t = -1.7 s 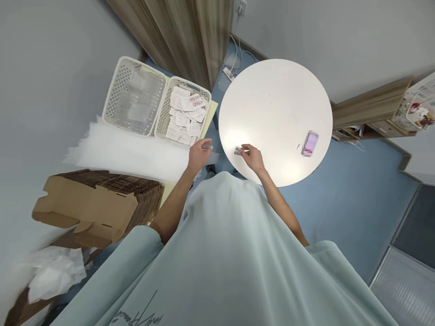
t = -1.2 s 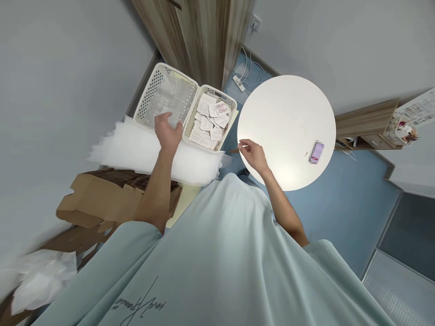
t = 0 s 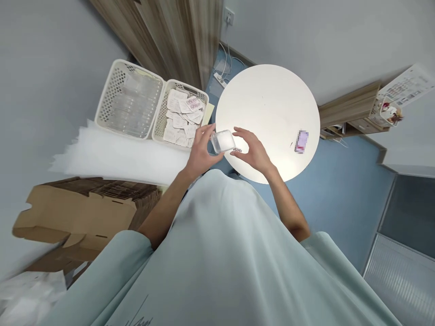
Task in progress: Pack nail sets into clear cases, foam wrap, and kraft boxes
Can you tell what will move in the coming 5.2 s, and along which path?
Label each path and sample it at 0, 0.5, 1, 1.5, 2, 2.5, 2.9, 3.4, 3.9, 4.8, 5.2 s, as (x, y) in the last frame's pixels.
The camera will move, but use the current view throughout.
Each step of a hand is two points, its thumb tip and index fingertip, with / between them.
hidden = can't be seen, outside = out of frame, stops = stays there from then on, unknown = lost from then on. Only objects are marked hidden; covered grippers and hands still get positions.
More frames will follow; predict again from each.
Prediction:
card of dark press-on nails: (237, 150) (237, 150) (237, 150) (237, 150) (237, 150) (237, 150) (237, 150) (236, 152) (251, 154) (251, 167) (251, 167)
clear hinged plastic case: (223, 141) (255, 153) (259, 155) (256, 160) (256, 159) (249, 163) (228, 161) (218, 166) (229, 162) (253, 158) (253, 158)
left hand: (229, 153)/(217, 123) (258, 163)/(249, 133) (265, 161)/(253, 139) (261, 167)/(253, 149) (254, 171)/(249, 147) (248, 165)/(242, 150) (229, 165)/(221, 157) (217, 171)/(211, 164) (229, 165)/(224, 159) (251, 159)/(246, 151) (251, 158)/(246, 151)
right hand: (228, 153)/(229, 137) (254, 165)/(256, 153) (262, 165)/(257, 148) (260, 170)/(252, 152) (266, 156)/(261, 156) (253, 156)/(251, 158) (242, 149)/(243, 147) (237, 156)/(238, 149) (251, 151)/(256, 152) (254, 166)/(253, 162) (254, 164)/(250, 162)

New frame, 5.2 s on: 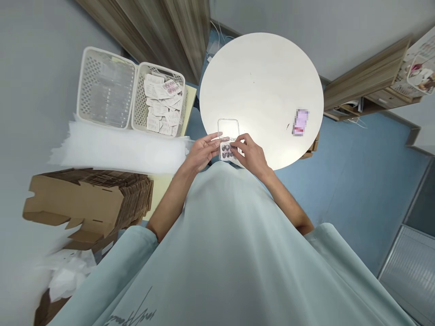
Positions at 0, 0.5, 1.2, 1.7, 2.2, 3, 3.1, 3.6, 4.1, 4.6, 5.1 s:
card of dark press-on nails: (228, 151) (229, 153) (224, 144) (224, 138) (226, 138) (228, 136) (227, 137) (222, 141) stops
left hand: (223, 140)/(223, 134) (223, 142)/(225, 135) (217, 134)/(219, 133) (218, 128)/(221, 126) (220, 127)/(222, 123) (222, 141)/(217, 130) (220, 141)/(217, 131) (218, 145)/(218, 139) (220, 149)/(220, 142) (184, 154)/(184, 148) (161, 153)/(151, 147)
right hand: (232, 148)/(228, 146) (241, 125)/(241, 129) (235, 134)/(235, 134) (233, 145)/(232, 143) (229, 143)/(232, 148) (230, 142)/(234, 147) (228, 142)/(233, 147) (227, 145)/(227, 146) (229, 148)/(228, 149) (212, 144)/(213, 145) (169, 156)/(169, 155)

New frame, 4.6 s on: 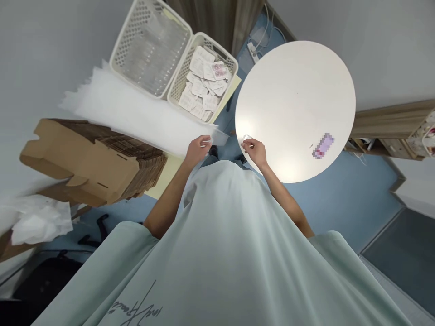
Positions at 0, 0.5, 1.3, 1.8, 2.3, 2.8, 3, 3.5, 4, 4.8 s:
card of dark press-on nails: (247, 142) (247, 142) (247, 142) (247, 142) (247, 142) (250, 143) (251, 143) (260, 145) (265, 150) (264, 149)
clear hinged plastic case: (247, 140) (247, 140) (247, 140) (247, 140) (247, 140) (250, 143) (250, 143) (260, 145) (265, 150) (264, 149)
white foam wrap sheet: hidden (139, 111) (160, 123) (251, 122) (272, 136) (269, 141) (269, 141) (268, 141) (274, 139) (263, 132)
left hand: (212, 144)/(212, 138) (185, 133)/(175, 123) (194, 148)/(201, 148) (242, 146)/(249, 147) (258, 151)/(260, 153) (244, 149)/(248, 138) (243, 148)/(248, 137) (252, 151)/(256, 138) (257, 154)/(262, 143) (255, 147)/(254, 148)
right hand: (242, 144)/(241, 144) (198, 142)/(197, 141) (193, 125)/(206, 132) (277, 139)/(275, 143) (282, 155)/(281, 159) (277, 155)/(276, 158) (277, 157)/(277, 158) (278, 161)/(277, 162) (277, 158)/(276, 159) (256, 152)/(253, 153)

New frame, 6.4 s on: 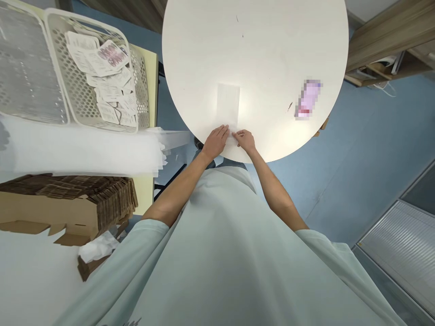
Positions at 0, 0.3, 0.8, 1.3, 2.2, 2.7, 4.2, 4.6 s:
white foam wrap sheet: (228, 110) (225, 112) (223, 110) (223, 112) (224, 123) (223, 119) (200, 112) (200, 114)
left hand: (225, 142)/(232, 130) (226, 144)/(232, 130) (222, 128)/(220, 128) (219, 123)/(215, 117) (228, 139)/(222, 127) (219, 123)/(214, 127) (193, 122)/(197, 113) (195, 136)/(197, 127)
right hand: (234, 132)/(236, 135) (239, 139)/(230, 129) (232, 126)/(232, 127) (229, 120)/(230, 118) (227, 138)/(226, 130) (228, 116)/(230, 112) (208, 118)/(210, 115) (218, 128)/(220, 125)

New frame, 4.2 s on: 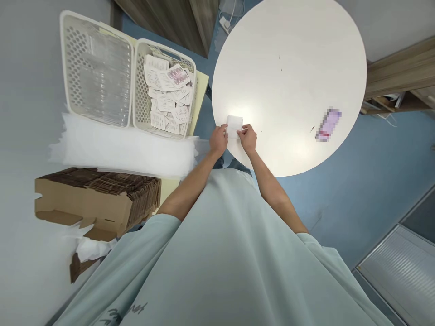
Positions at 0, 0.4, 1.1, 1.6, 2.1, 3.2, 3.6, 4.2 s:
brown kraft mailer box: (83, 206) (83, 206) (83, 206) (83, 206) (82, 207) outside (166, 185) (277, 130)
left hand: (226, 134)/(229, 126) (228, 146)/(230, 138) (222, 169)/(225, 161) (135, 211)/(133, 200) (126, 209)/(130, 203) outside (179, 219)/(190, 196) (265, 154)/(274, 150)
right hand: (239, 131)/(241, 129) (248, 141)/(249, 138) (244, 160)/(245, 155) (182, 198)/(190, 186) (142, 216)/(142, 207) (119, 226)/(119, 209) (232, 182)/(235, 173) (296, 147)/(295, 153)

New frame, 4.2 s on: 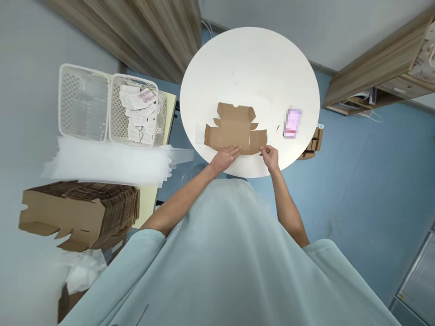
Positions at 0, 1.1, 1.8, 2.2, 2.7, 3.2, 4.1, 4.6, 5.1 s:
left hand: (232, 155)/(242, 152) (222, 157)/(226, 149) unknown
right hand: (259, 145)/(260, 151) (243, 139)/(249, 126) (238, 158)/(244, 135) (239, 157)/(244, 135) (240, 158)/(244, 135) (238, 159)/(243, 135) (251, 154)/(250, 155) (249, 151)/(247, 154) (249, 150)/(248, 152)

